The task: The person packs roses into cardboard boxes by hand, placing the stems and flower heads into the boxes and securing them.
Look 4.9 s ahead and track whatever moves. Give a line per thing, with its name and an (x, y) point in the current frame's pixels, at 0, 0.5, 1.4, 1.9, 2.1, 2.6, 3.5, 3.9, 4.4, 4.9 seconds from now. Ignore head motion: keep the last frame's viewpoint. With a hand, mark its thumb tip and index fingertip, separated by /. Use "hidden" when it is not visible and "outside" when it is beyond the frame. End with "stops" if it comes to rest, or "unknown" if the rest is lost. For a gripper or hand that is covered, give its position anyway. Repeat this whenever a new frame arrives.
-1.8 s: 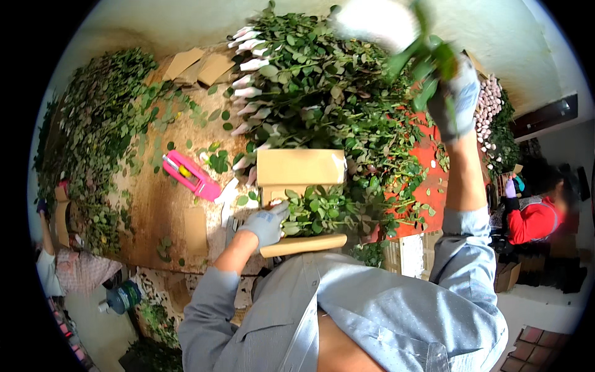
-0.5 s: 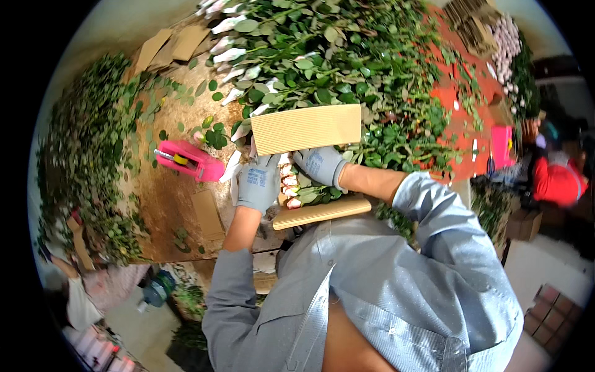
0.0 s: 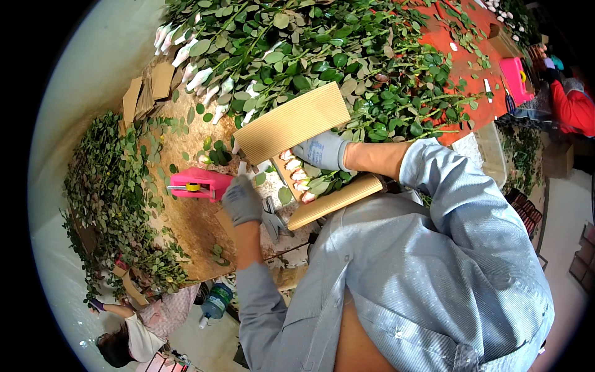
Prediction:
bunch of white mesh bud sleeves: (242, 171) (285, 274) hidden hidden hidden hidden hidden hidden hidden hidden
bunch of white mesh bud sleeves: (247, 196) (247, 196) (235, 179) (251, 244) (254, 236) (262, 230) hidden hidden hidden hidden
left hand: (249, 185)/(246, 180) (280, 282)/(274, 280) (243, 187)/(238, 190) (260, 241)/(254, 243) (264, 242)/(257, 242) (269, 233)/(264, 231) (323, 248)/(318, 239) (346, 246)/(342, 236) (343, 246)/(336, 236) (373, 239)/(372, 220)
right hand: (305, 152)/(300, 145) (311, 154)/(300, 149) (322, 168)/(312, 153) (346, 149)/(339, 135) (344, 160)/(337, 145) (357, 186)/(351, 173) (407, 194)/(405, 188) (414, 175)/(414, 169) (425, 133)/(423, 130) (434, 199)/(432, 194)

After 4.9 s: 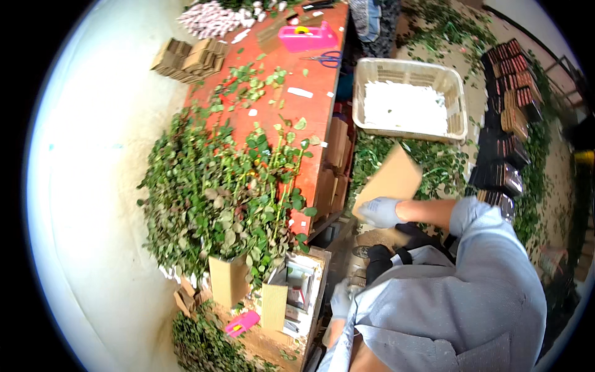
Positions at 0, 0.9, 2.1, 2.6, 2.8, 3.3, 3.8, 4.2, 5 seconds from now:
large corrugated cardboard sheet: (389, 186) (200, 334) (203, 292) (216, 287) (218, 284) (256, 257) (233, 249) (243, 250) (243, 267)
left hand: (358, 289)/(345, 277) (224, 366)/(230, 367) (255, 314)/(259, 312) (276, 306)/(280, 308) (275, 303)/(279, 302) (284, 290)/(289, 292) (283, 287)/(288, 288) (284, 284)/(288, 286) (283, 301)/(285, 297)
right hand: (366, 219)/(366, 214) (239, 299)/(242, 295) (205, 291)/(207, 285) (213, 287)/(212, 281) (215, 283)/(216, 280) (246, 255)/(247, 252) (250, 265)/(259, 253) (266, 277)/(263, 274) (270, 283)/(265, 281)

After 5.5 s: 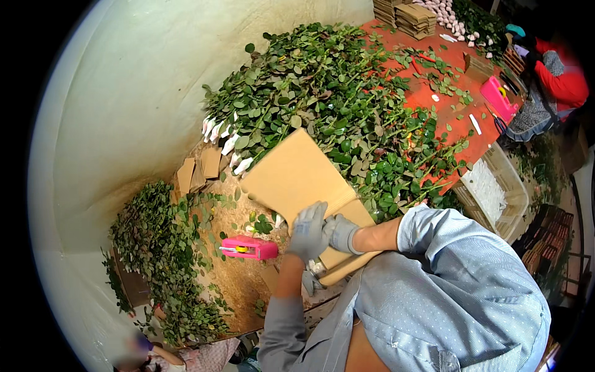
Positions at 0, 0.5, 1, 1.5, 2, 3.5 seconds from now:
large corrugated cardboard sheet: (305, 191) (333, 211) (340, 223) (343, 223) (342, 223) (345, 216)
left hand: (331, 222)/(325, 205) (329, 202)/(332, 204) (325, 204)/(324, 197) (327, 201)/(322, 192) (323, 195)/(318, 191) (325, 178)/(316, 169)

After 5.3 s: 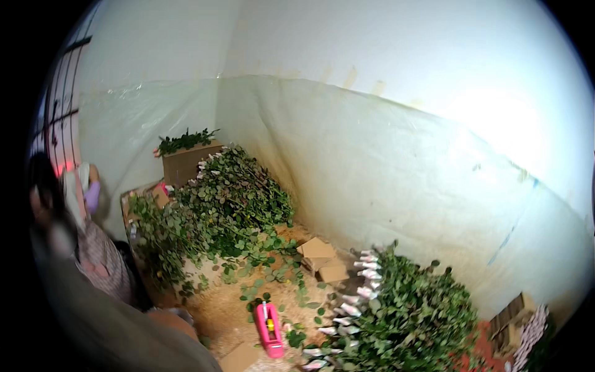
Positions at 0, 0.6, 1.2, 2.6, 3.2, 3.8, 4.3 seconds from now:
small cardboard piece: (239, 357) (239, 357) (239, 357) (246, 338) outside outside outside
left hand: outside outside (254, 328)/(252, 317) (245, 352)/(225, 325) outside outside outside

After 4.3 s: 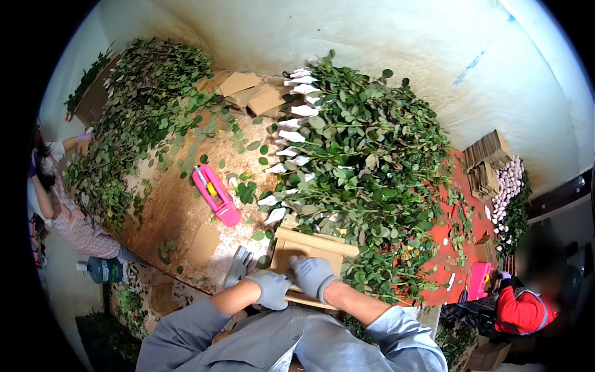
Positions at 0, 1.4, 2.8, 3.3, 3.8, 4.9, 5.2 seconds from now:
leafy rose stem: hidden (370, 249) (334, 287) (333, 287) (340, 285) (335, 289) (335, 289)
white mesh bud sleeve: hidden (274, 245) (281, 283) (261, 276) (254, 236) stops
leafy rose stem: hidden hidden hidden hidden hidden (358, 268) (392, 287)
white mesh bud sleeve: hidden hidden hidden hidden hidden (294, 267) (398, 249)
left hand: (282, 303)/(286, 287) (285, 302)/(290, 285) (276, 287)/(277, 280) (248, 276)/(244, 272) (282, 306)/(291, 290) stops
right hand: (290, 269)/(298, 265) (378, 260)/(380, 244) (296, 286)/(290, 281) (291, 282)/(286, 277) (299, 283)/(295, 280) (328, 273)/(324, 266) (424, 268)/(420, 258)

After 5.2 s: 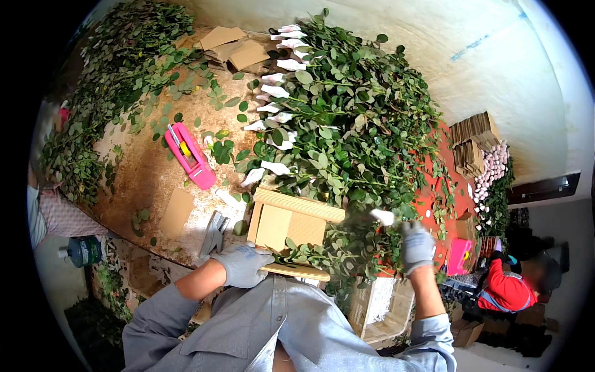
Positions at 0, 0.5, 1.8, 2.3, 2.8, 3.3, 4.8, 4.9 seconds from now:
leafy rose stem: (374, 256) (328, 243) (319, 248) (318, 248) (324, 250) stops
white mesh bud sleeve: (382, 217) (260, 237) (261, 239) (234, 207) stops
leafy rose stem with white sleeve: hidden hidden hidden hidden (343, 173) (349, 175) (324, 236) (323, 237)
left hand: (264, 275)/(269, 261) (262, 274)/(268, 258) (241, 246)/(243, 240) (251, 276)/(258, 257) (256, 274)/(264, 256) (263, 271)/(263, 255) (261, 241)/(259, 225) (253, 235)/(251, 226)
right hand: (408, 238)/(405, 228) (292, 246)/(289, 239) (275, 245)/(269, 233) (271, 248)/(267, 241) (301, 198)/(299, 183) (348, 180)/(349, 172) (278, 233)/(269, 221) (278, 232)/(270, 222)

